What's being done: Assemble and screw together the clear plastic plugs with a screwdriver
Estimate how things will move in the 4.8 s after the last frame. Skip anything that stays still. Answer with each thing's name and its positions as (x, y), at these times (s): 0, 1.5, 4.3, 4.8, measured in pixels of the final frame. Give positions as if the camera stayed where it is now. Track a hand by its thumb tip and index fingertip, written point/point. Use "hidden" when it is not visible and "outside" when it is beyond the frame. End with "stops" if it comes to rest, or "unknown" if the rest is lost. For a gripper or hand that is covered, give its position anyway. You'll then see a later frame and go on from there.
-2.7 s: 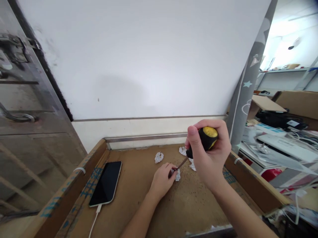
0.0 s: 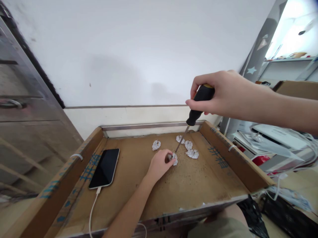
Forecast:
black and yellow screwdriver: (193, 116) (185, 123) (189, 120) (182, 119)
right hand: (188, 106)/(194, 105) (180, 115)/(185, 113) (188, 117)/(188, 104) (183, 117)/(183, 103)

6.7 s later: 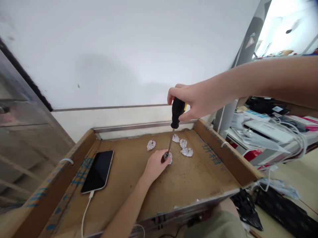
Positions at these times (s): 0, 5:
left hand: (170, 158)/(170, 152) (131, 164)/(139, 159)
right hand: (178, 119)/(172, 105) (169, 111)/(171, 100)

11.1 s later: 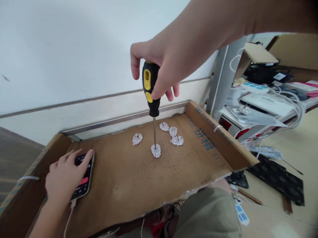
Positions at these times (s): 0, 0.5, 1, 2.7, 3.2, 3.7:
black and yellow screwdriver: hidden hidden (153, 102) hidden (142, 110) (142, 111)

